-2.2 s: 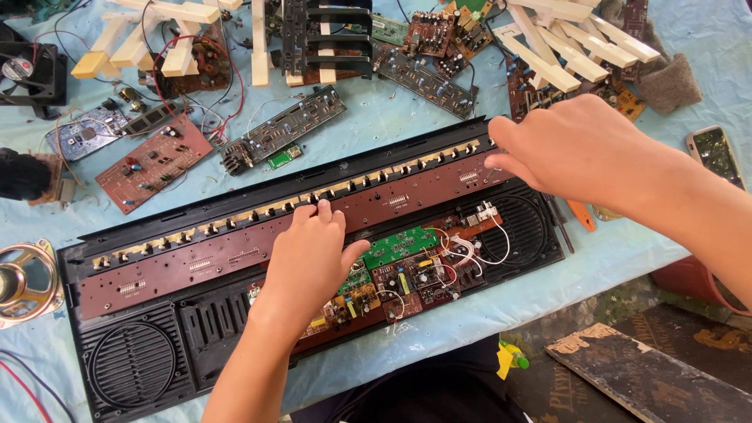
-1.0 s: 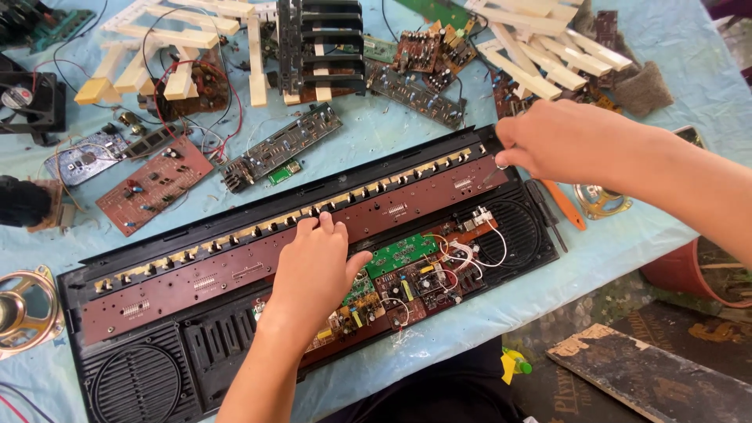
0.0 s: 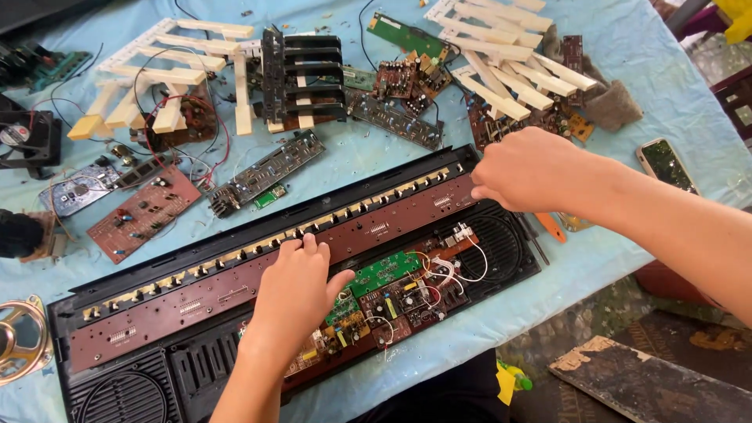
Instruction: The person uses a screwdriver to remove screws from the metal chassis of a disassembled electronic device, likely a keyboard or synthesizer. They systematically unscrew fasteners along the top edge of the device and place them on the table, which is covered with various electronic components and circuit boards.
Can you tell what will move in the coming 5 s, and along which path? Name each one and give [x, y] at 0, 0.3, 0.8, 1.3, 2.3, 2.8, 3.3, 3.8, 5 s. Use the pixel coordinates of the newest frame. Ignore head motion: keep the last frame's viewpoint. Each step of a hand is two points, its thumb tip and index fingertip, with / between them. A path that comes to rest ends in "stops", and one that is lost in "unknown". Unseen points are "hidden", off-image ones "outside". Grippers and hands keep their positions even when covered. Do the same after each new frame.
clear-handled screwdriver: hidden hidden [441, 176] [457, 179] [492, 186] hidden hidden hidden hidden
right hand: [478, 184]/[514, 188] [471, 188]/[500, 189] [451, 164]/[460, 168] [513, 131]/[485, 178] [542, 138]/[507, 171] [510, 124]/[480, 166] [496, 129]/[473, 174] [483, 136]/[461, 184] [477, 168]/[476, 200]

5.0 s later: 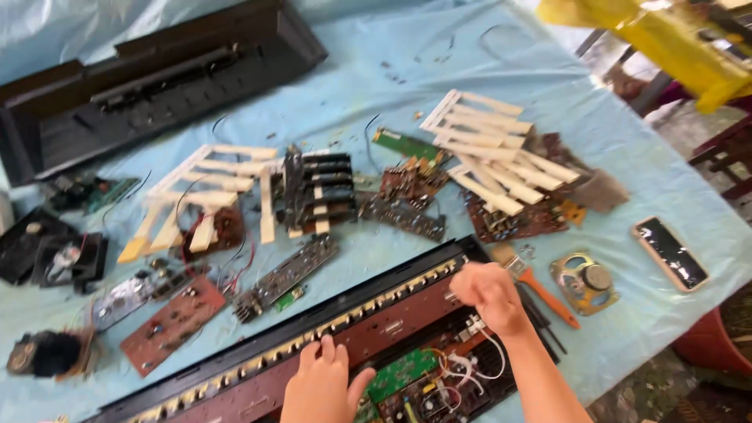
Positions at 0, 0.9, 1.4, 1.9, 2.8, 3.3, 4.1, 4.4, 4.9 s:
right hand: [480, 275]/[483, 302] [528, 261]/[500, 273] [512, 247]/[505, 272] [493, 256]/[486, 261] [472, 277]/[502, 271] [480, 285]/[485, 269] [486, 281]/[493, 269] [487, 277]/[488, 265] [487, 281]/[495, 269]

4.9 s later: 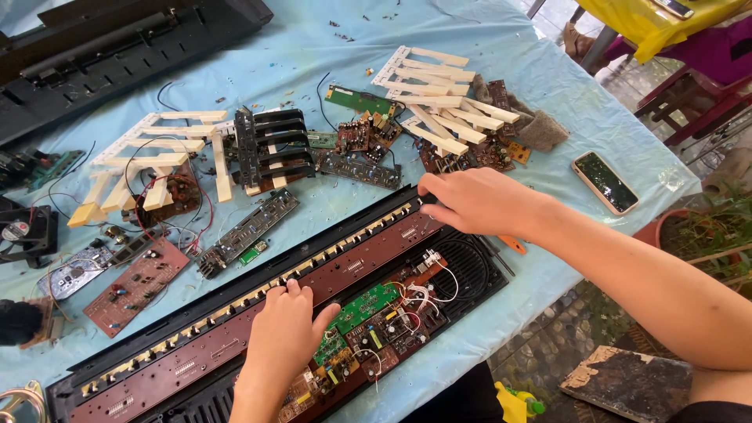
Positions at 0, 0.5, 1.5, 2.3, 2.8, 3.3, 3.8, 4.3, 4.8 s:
clear-handled screwdriver: hidden hidden [427, 216] [433, 216] [439, 205] [412, 231] [409, 242] [420, 223] [399, 179]
left hand: [337, 307]/[306, 308] [336, 307]/[306, 306] [339, 308]/[306, 297] stops
right hand: [426, 207]/[435, 198] [417, 206]/[435, 206] [417, 206]/[443, 205] [437, 220]/[443, 206] [462, 196]/[464, 189] [422, 232]/[433, 230] [432, 224]/[430, 230] [435, 219]/[435, 221] [413, 187]/[408, 189]

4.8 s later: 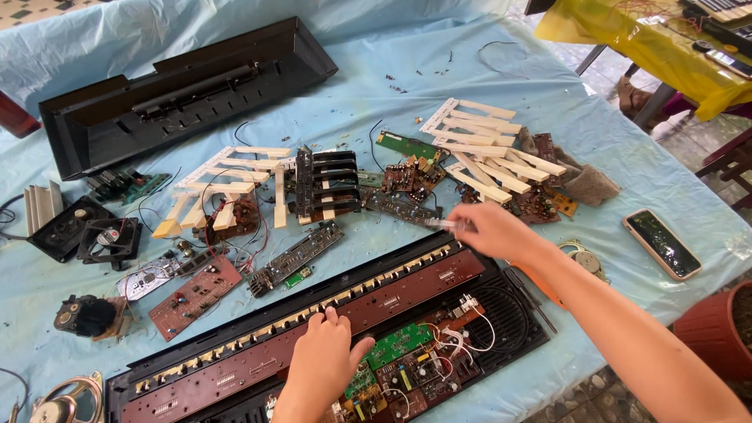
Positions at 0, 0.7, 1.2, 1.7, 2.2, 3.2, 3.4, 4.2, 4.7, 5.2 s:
clear-handled screwdriver: [442, 223] [439, 95] [516, 92] [662, 271] [552, 359] [529, 336] [527, 338] [527, 325] [544, 326] [462, 238]
left hand: [373, 341]/[342, 327] [348, 330]/[341, 343] [369, 340]/[337, 326] [365, 335]/[337, 342] [369, 337]/[341, 332] [369, 334]/[341, 332] [364, 332]/[339, 341] [368, 329]/[339, 351] [371, 330]/[345, 342] [366, 330]/[342, 335]
right hand: [455, 232]/[450, 234] [426, 98]/[433, 81] [500, 99]/[495, 102] [664, 284]/[629, 276] [560, 368]/[539, 351] [536, 348]/[517, 336] [534, 348]/[516, 336] [532, 342]/[525, 324] [549, 344]/[560, 344] [479, 236]/[478, 225]

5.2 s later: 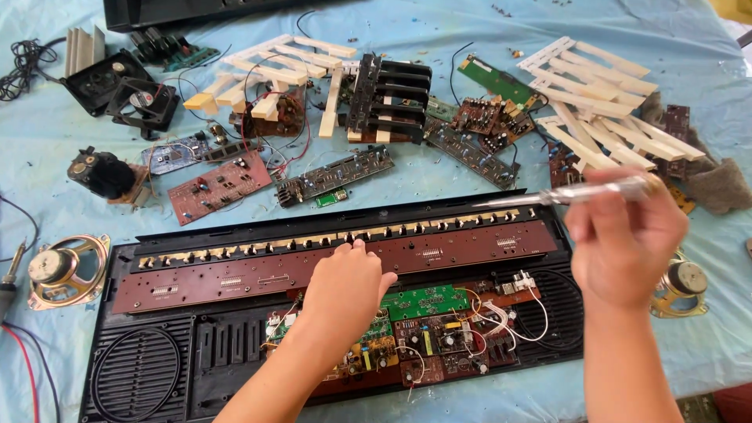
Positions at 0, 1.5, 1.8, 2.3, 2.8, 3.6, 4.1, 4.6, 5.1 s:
clear-handled screwdriver: [566, 194] [441, 243] [441, 241] [450, 244] [508, 206] [500, 202] [495, 201] stops
right hand: [600, 195]/[595, 181] [448, 253]/[454, 237] [447, 252]/[455, 234] [458, 254]/[466, 238] [522, 202]/[549, 185] [511, 200]/[527, 182] [507, 204]/[523, 184] [503, 206]/[518, 187] [503, 206]/[517, 187]

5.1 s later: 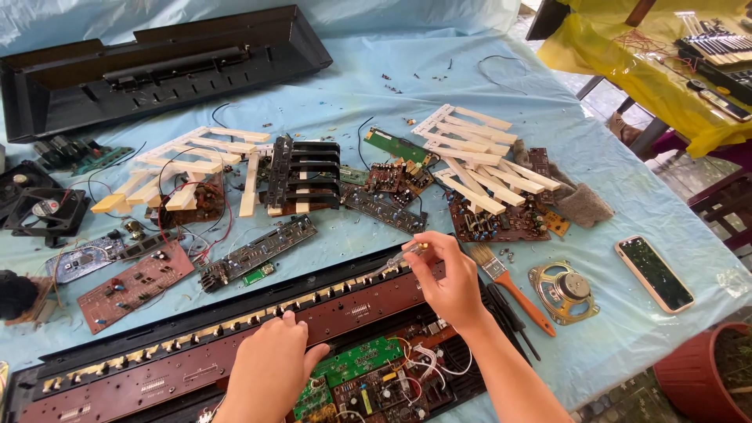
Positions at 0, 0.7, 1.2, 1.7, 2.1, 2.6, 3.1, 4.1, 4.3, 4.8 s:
left hand: [326, 348]/[297, 346] [322, 339]/[284, 342] [300, 334]/[290, 331] [316, 342]/[290, 334] [324, 340]/[289, 345] [323, 341]/[291, 346] [324, 344]/[292, 350] stops

